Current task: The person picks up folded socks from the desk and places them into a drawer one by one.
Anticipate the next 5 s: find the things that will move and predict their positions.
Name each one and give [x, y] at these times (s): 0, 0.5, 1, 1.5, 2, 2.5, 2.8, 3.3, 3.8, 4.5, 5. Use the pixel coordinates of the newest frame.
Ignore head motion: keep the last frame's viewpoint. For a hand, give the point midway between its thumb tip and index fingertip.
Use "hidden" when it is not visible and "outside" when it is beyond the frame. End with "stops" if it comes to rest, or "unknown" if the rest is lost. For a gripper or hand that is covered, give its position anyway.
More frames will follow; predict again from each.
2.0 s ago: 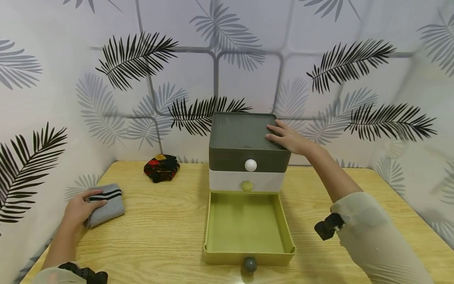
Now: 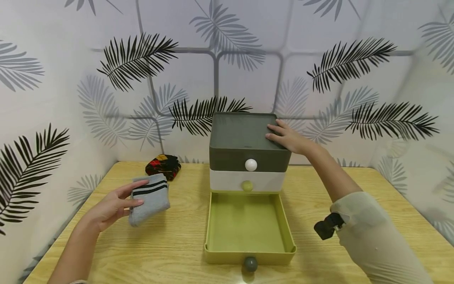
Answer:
gray socks with black stripes: [149, 199] [183, 205] [214, 214] [239, 222] [260, 223] [267, 230] stops
black argyle socks: [163, 166] [163, 166] [163, 166] [163, 166] [163, 166] [163, 166] [163, 166] [163, 166] [163, 166] [165, 169] [170, 188]
left hand: [155, 186] [186, 191] [213, 198] [238, 205] [256, 208] [263, 217] [260, 215] [236, 192] [184, 169] [179, 175] [177, 189]

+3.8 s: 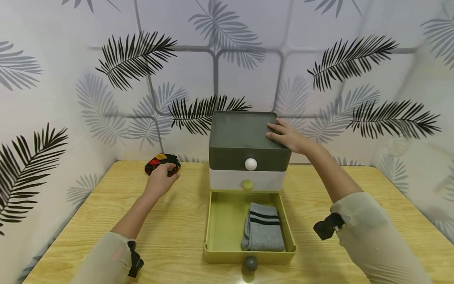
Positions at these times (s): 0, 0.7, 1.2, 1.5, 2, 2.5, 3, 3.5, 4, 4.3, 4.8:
black argyle socks: [162, 166] [165, 168] [170, 188] [168, 188] [168, 189] [169, 189] [169, 191] [168, 193] [168, 192] [168, 194] [170, 191]
left hand: [184, 168] [179, 175] [177, 189] [174, 177] [174, 180] [175, 181] [175, 181] [174, 185] [175, 186] [175, 184] [177, 180]

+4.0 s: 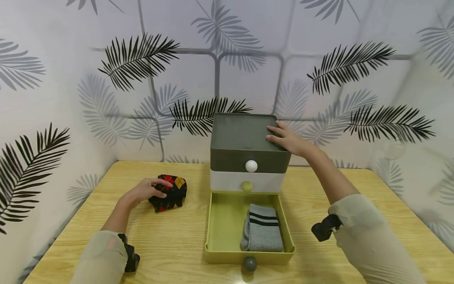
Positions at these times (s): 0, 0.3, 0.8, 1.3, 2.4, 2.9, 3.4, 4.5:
black argyle socks: [169, 192] [168, 194] [171, 191] [177, 192] [227, 217] [238, 225] [234, 226] [233, 222]
left hand: [175, 187] [176, 185] [178, 181] [184, 182] [231, 207] [241, 216] [233, 213] [259, 253]

